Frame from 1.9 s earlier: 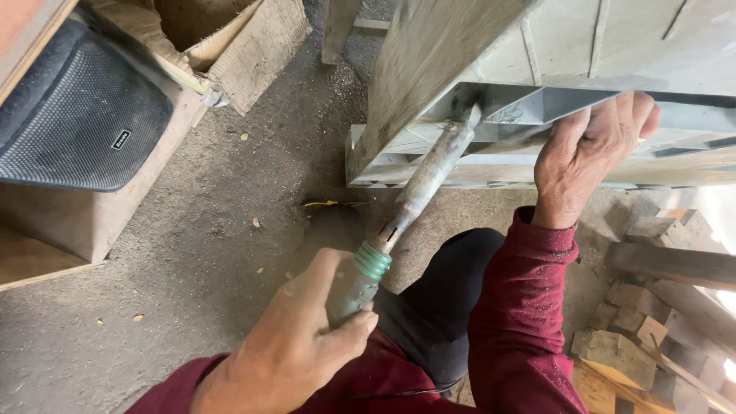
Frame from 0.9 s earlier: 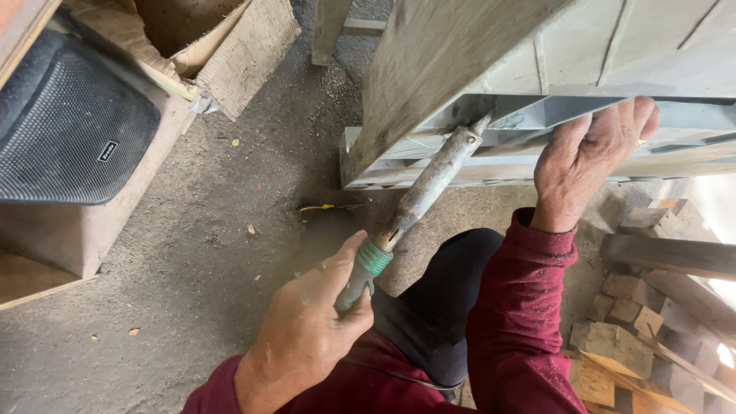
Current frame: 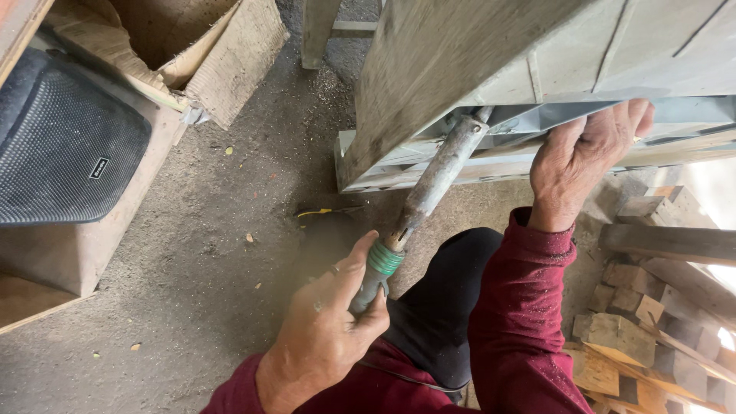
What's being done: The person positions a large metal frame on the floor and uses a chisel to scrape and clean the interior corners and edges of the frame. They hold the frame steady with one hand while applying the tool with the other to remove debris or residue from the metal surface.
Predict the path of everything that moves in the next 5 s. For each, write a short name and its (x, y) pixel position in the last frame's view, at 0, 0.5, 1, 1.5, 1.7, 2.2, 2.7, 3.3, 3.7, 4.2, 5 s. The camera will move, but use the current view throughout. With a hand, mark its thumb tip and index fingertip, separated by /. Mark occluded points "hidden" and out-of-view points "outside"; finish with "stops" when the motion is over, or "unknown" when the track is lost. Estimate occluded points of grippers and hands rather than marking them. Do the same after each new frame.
soldering iron with green handle: (414, 216) (417, 219) (419, 220) (423, 224) (414, 221) (401, 221) (399, 219) (387, 228) (385, 230) (395, 213) (405, 218)
large gray pallet-like frame: (537, 105) (535, 107) (535, 109) (533, 106) (534, 106) (530, 99) (525, 96) stops
left hand: (385, 295)/(372, 231) (390, 299)/(378, 235) (394, 301)/(379, 238) (394, 302)/(376, 239) (393, 300)/(372, 236) (375, 329)/(367, 247) (370, 322)/(363, 244) (342, 333)/(349, 271) (348, 337)/(354, 269) (371, 317)/(362, 242) (387, 315)/(364, 234)
right hand: (579, 103)/(569, 116) (580, 108)/(566, 108) (580, 103)/(566, 119) (578, 102)/(564, 107) (582, 100)/(564, 118) (577, 100)/(565, 90) (569, 89)/(558, 104) (564, 89)/(558, 67) (561, 86)/(553, 79) (562, 86)/(554, 88) (566, 91)/(555, 73)

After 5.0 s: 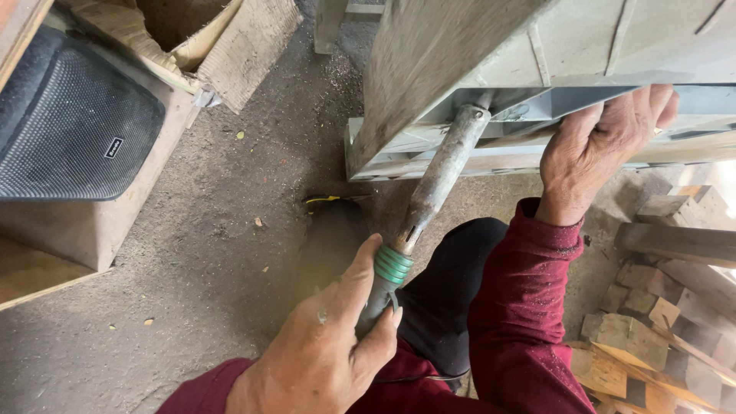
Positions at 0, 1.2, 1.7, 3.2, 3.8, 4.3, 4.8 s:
soldering iron with green handle: (419, 219) (400, 221) (383, 237) (404, 262) (477, 238) (462, 232) (450, 172)
large gray pallet-like frame: (547, 92) (542, 89) (541, 87) (534, 153) (580, 114) (580, 114) (538, 85)
left hand: (396, 316)/(376, 233) (361, 322)/(350, 246) (343, 339)/(345, 270) (382, 353)/(376, 284) (451, 340)/(428, 267) (381, 212)/(357, 172) (366, 113)/(352, 82)
right hand: (597, 92)/(586, 72) (590, 91)/(582, 66) (590, 84)/(577, 87) (605, 151)/(618, 114) (434, 298)/(440, 275) (448, 280)/(445, 260) (448, 220)/(456, 196)

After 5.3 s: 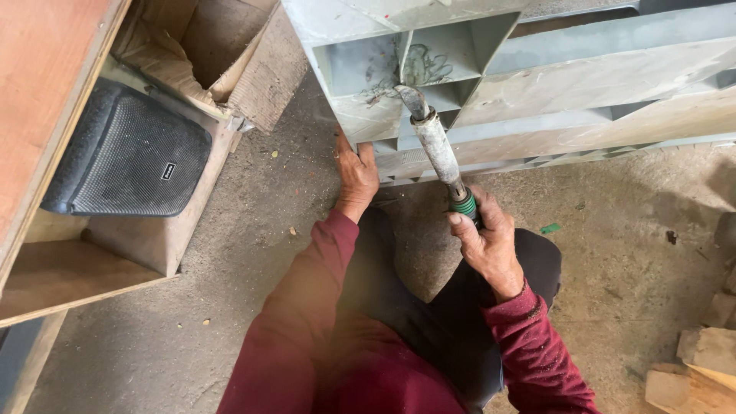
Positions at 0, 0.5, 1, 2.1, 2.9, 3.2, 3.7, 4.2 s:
soldering iron with green handle: (449, 175) (445, 176) (452, 177) (443, 244) (354, 270) (330, 256) (314, 253) (313, 257)
large gray pallet-like frame: (517, 86) (515, 85) (517, 86) (495, 74) (461, 96) (452, 101) (446, 106) (433, 105)
left hand: (365, 132)/(355, 115) (365, 131)/(354, 112) (367, 132)/(356, 114) (398, 119)/outside (357, 124)/outside (343, 128)/outside (327, 131)/outside (322, 129)/outside
right hand: (451, 215)/(459, 189) (448, 218)/(454, 190) (456, 222)/(458, 195) (448, 321)/(434, 280) (293, 372)/(311, 312) (255, 335)/(282, 295) (240, 328)/(264, 293) (235, 335)/(266, 294)

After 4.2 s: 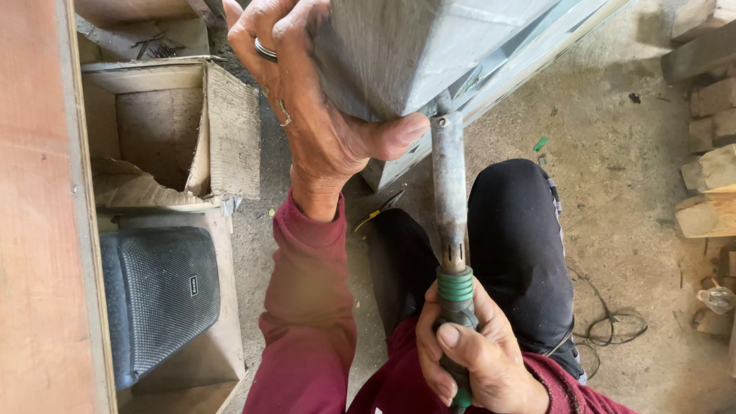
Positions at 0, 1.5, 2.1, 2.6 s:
soldering iron with green handle: (452, 236) (472, 237) (466, 227) (458, 234)
left hand: (432, 121)/outside (453, 118)/(339, 0) (443, 117)/(329, 2) (439, 118)/outside
right hand: (452, 329)/(434, 293) (480, 333)/(451, 294) (492, 319)/(451, 294) (472, 327)/(439, 291)

